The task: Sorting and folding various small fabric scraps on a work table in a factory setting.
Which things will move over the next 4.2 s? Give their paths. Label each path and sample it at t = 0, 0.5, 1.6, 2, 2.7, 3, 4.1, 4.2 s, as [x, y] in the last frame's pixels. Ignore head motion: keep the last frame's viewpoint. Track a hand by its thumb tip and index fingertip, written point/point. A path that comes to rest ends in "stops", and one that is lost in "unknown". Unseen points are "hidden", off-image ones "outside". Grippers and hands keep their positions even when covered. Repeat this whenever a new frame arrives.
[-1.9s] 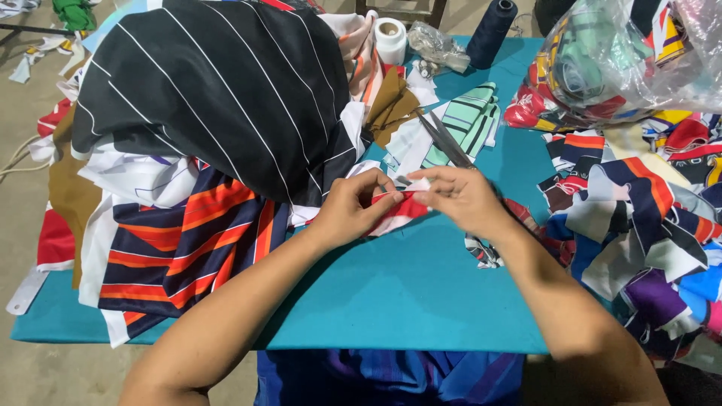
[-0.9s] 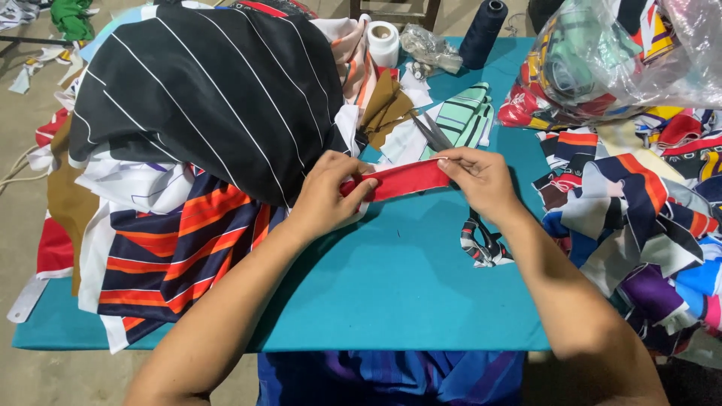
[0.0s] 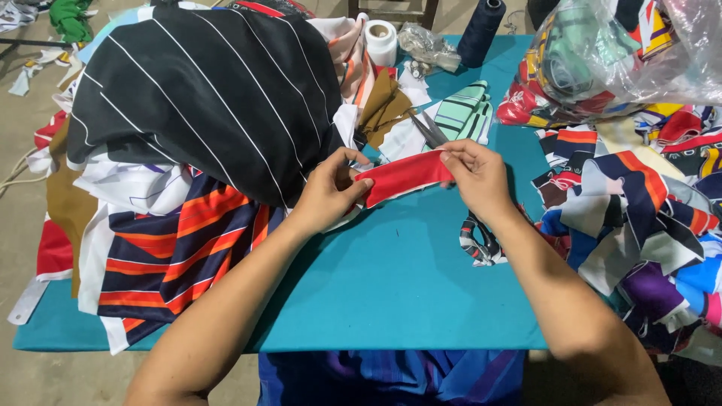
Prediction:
red fabric scrap with white edges: [405, 176] [408, 196] [414, 198] [407, 205] [391, 222] [395, 221] [391, 197] [388, 193]
left hand: [370, 183]/[370, 160] [379, 217]/[380, 197] [384, 235]/[388, 227] [383, 209]/[387, 206] [377, 205]/[382, 201] [384, 222]/[386, 214] [388, 189]/[385, 197] [386, 184]/[388, 188]
right hand: [446, 156]/[439, 151] [445, 163]/[434, 160] [446, 165]/[440, 164] [431, 173]/[423, 173] [411, 196]/[391, 197] [412, 196]/[412, 192] [399, 196]/[401, 170] [398, 195]/[397, 175]

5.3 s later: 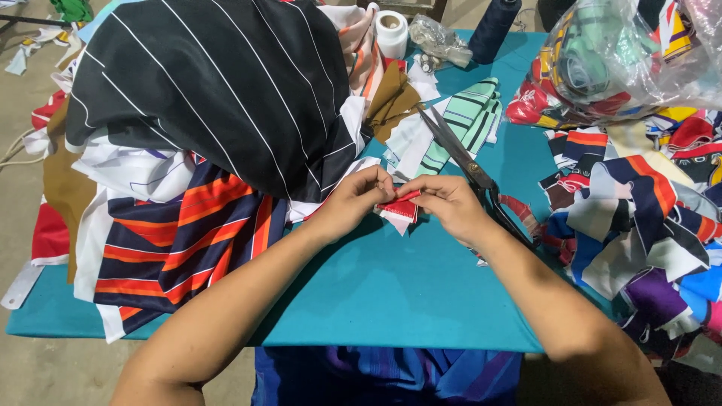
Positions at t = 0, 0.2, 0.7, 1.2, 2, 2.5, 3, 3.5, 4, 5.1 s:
red fabric scrap with white edges: [399, 209] [400, 207] [403, 198] [398, 195] [402, 193] [402, 195] [405, 198] [404, 191] stops
left hand: [394, 196]/[399, 193] [395, 199]/[400, 187] [394, 199]/[402, 177] [392, 199]/[399, 188] [392, 198]/[398, 188] [394, 199]/[399, 192] [394, 196]/[401, 194] [406, 200]/[411, 182] [400, 195]/[408, 172] [401, 196]/[400, 182]
right hand: [413, 196]/[396, 191] [410, 197]/[395, 191] [405, 194]/[403, 185] [408, 196]/[399, 192] [403, 203]/[401, 193] [406, 199]/[405, 185] [403, 203]/[404, 191] [408, 201]/[403, 192] [405, 196]/[405, 174] [412, 189]/[407, 187]

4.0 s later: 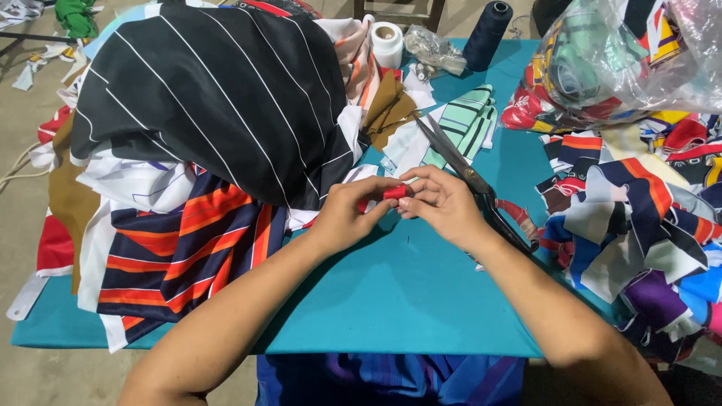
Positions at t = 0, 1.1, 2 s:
left hand: [395, 202]/[402, 179] [396, 202]/[394, 188] [396, 204]/[397, 195]

